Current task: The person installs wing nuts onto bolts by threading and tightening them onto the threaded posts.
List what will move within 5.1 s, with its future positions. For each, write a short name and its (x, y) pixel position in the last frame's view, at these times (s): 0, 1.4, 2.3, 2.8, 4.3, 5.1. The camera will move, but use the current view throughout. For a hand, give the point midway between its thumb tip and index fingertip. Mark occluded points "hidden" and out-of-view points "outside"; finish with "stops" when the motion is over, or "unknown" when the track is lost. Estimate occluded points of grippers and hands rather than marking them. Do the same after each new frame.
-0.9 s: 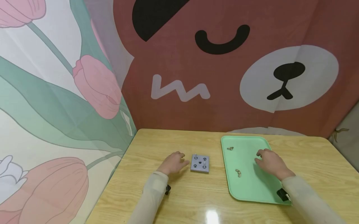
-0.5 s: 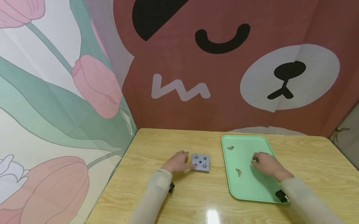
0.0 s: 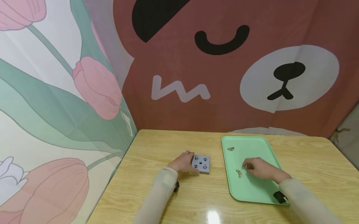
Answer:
brass wing nut: (239, 174) (239, 172) (237, 165) (232, 163) (208, 160) (206, 162)
right hand: (246, 169) (239, 174) (237, 168) (232, 165) (208, 162) (205, 164)

